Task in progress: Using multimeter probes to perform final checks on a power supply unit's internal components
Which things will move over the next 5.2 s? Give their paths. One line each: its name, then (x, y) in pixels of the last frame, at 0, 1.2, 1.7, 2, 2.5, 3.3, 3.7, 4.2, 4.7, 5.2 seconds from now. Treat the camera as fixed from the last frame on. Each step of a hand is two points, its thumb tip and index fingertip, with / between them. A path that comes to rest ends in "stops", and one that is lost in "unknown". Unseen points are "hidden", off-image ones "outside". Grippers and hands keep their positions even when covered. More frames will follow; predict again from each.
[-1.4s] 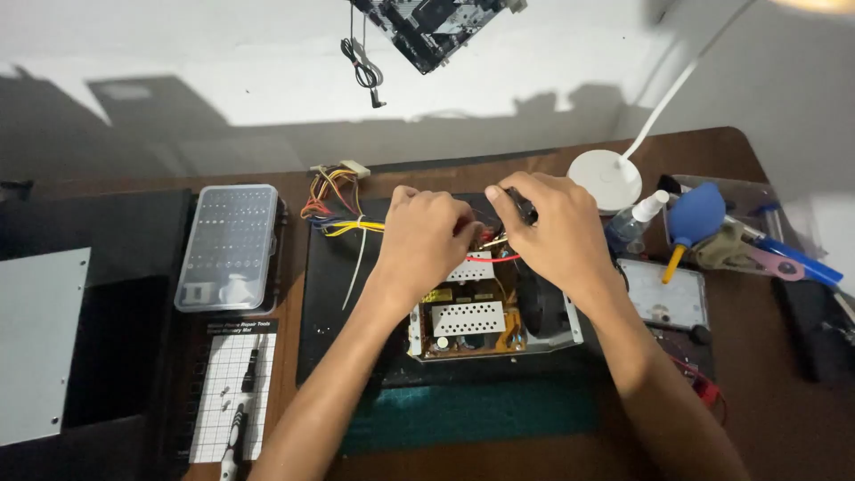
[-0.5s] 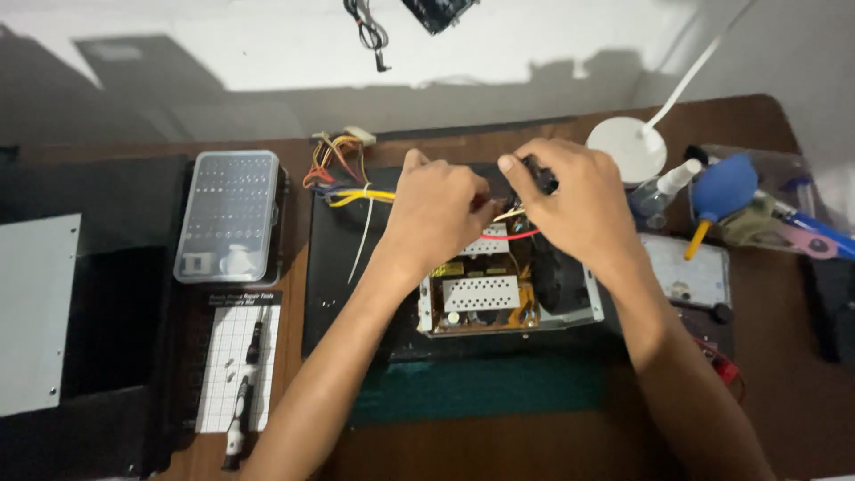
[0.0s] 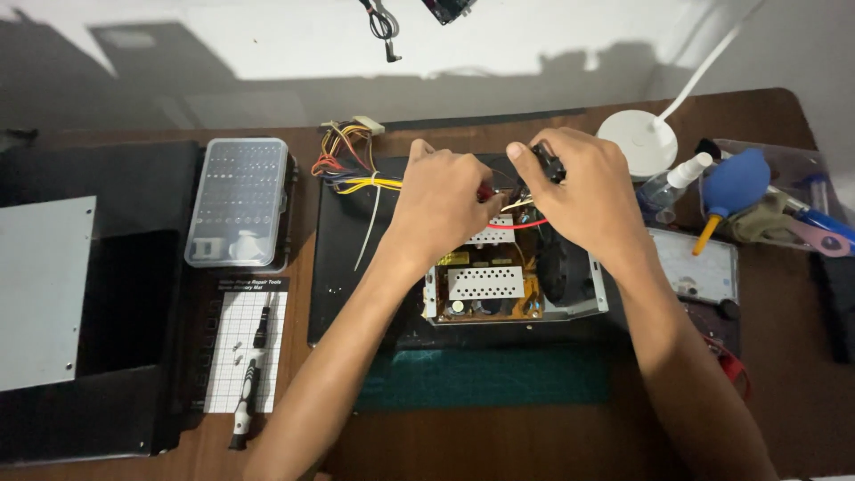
red multimeter probe: (485, 194) (490, 180) (488, 184) (486, 183) (485, 180) (487, 176) (487, 183) (488, 181) (487, 185) (484, 188)
black multimeter probe: (545, 162) (537, 164) (535, 171) (533, 171) (528, 171) (535, 168) (541, 152) (543, 149) (548, 149) (536, 164)
left hand: (497, 202)/(481, 202) (505, 185)/(490, 198) (502, 189)/(485, 198) (503, 192)/(484, 202) (502, 184)/(485, 194) (504, 184)/(494, 192) (504, 188)/(492, 197) (505, 193)/(493, 192) (498, 195)/(486, 196) (491, 194)/(477, 199)
right hand: (517, 138)/(530, 172) (544, 125)/(532, 152) (544, 124)/(532, 145) (540, 125)/(529, 152) (538, 126)/(526, 151) (539, 120)/(533, 144) (517, 130)/(524, 156) (521, 127)/(531, 162) (521, 130)/(520, 151) (508, 158)/(509, 167)

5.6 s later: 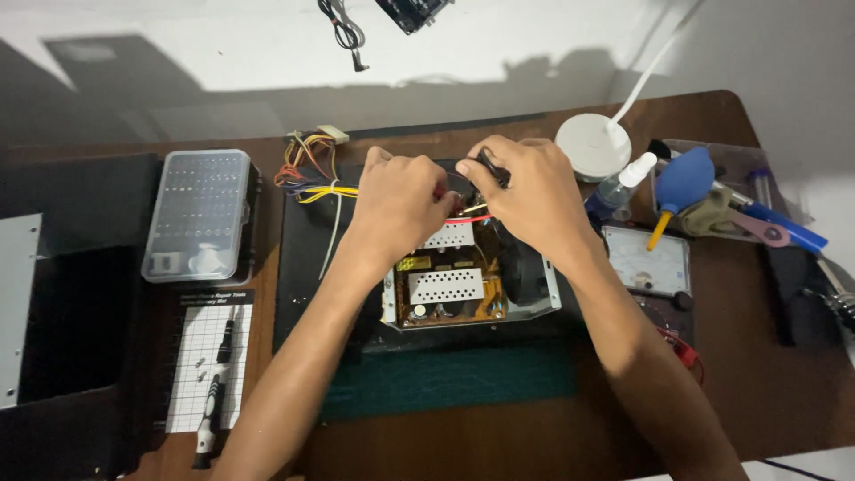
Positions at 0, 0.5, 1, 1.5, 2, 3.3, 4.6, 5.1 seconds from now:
right hand: (467, 161)/(471, 169) (463, 158)/(462, 169) (467, 160)/(463, 162) (463, 164)/(461, 165) (463, 166)/(462, 167) (467, 165)/(467, 177) (471, 164)/(473, 179) (477, 142)/(479, 156)

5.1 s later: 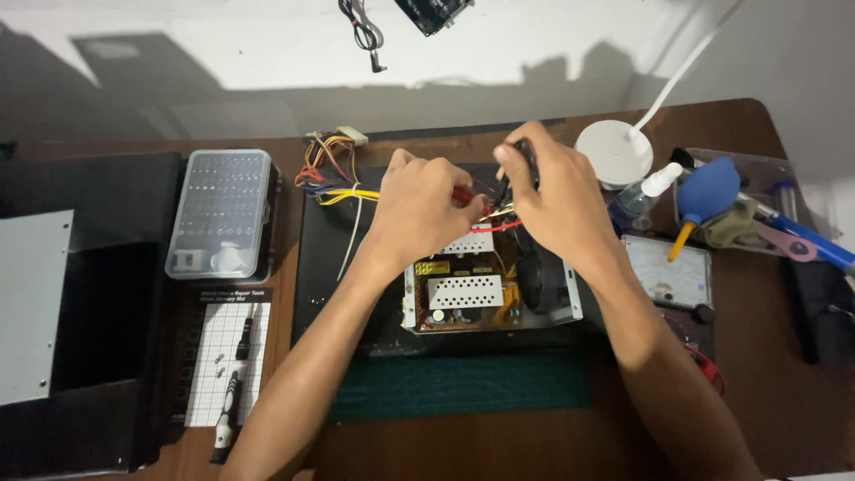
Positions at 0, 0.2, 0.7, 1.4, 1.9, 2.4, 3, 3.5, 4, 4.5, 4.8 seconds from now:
right hand: (502, 149)/(503, 163) (491, 154)/(497, 168) (491, 154)/(493, 175) (495, 151)/(494, 170) (490, 157)/(489, 171) (490, 162)/(487, 172) (493, 165)/(492, 174) (487, 167)/(476, 171) (492, 169)/(483, 177) (487, 169)/(479, 174) (488, 167)/(477, 169)

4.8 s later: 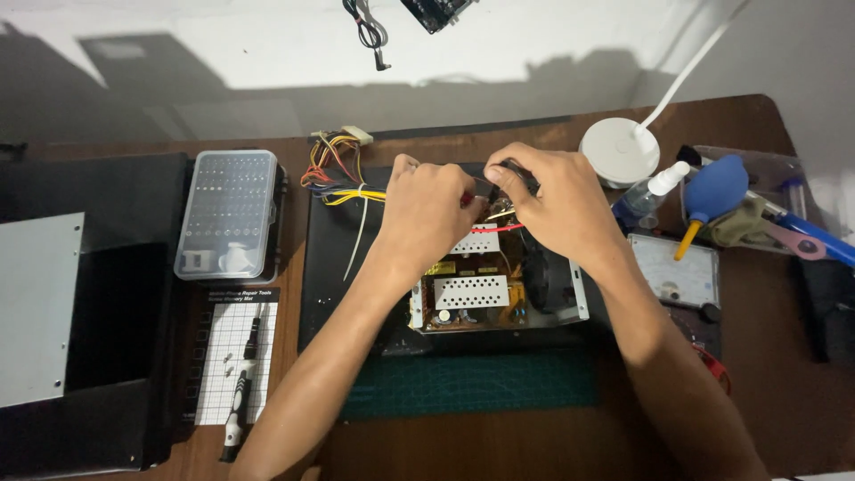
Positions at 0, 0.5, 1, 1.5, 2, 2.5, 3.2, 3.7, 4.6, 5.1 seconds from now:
black multimeter probe: (505, 171) (505, 174) (510, 169) (506, 168) (514, 167) (501, 189) (505, 178) (504, 181) (506, 175) (509, 170)

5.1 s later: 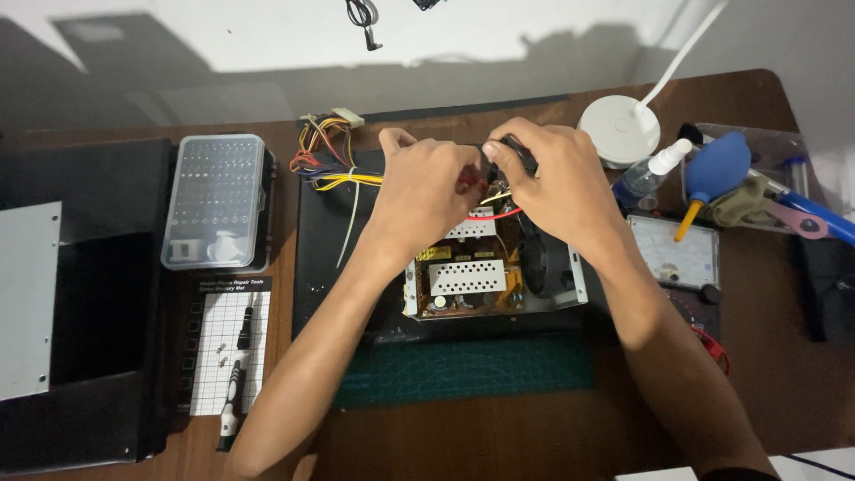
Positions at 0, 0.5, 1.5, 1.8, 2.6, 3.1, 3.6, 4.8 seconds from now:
black multimeter probe: (504, 148) (502, 149) (499, 162) (503, 159) (501, 167) stops

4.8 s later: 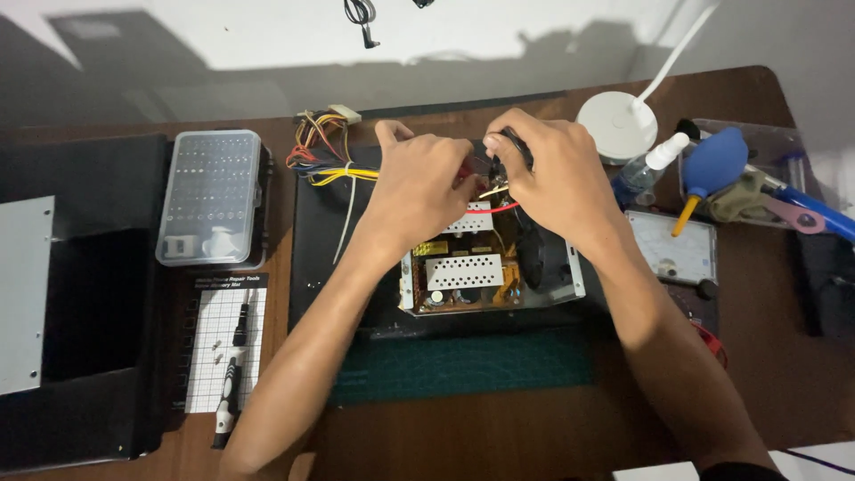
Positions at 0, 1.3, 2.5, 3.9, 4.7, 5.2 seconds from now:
black multimeter probe: (497, 160) (497, 162) (497, 160) (496, 161) (505, 144) (502, 147)

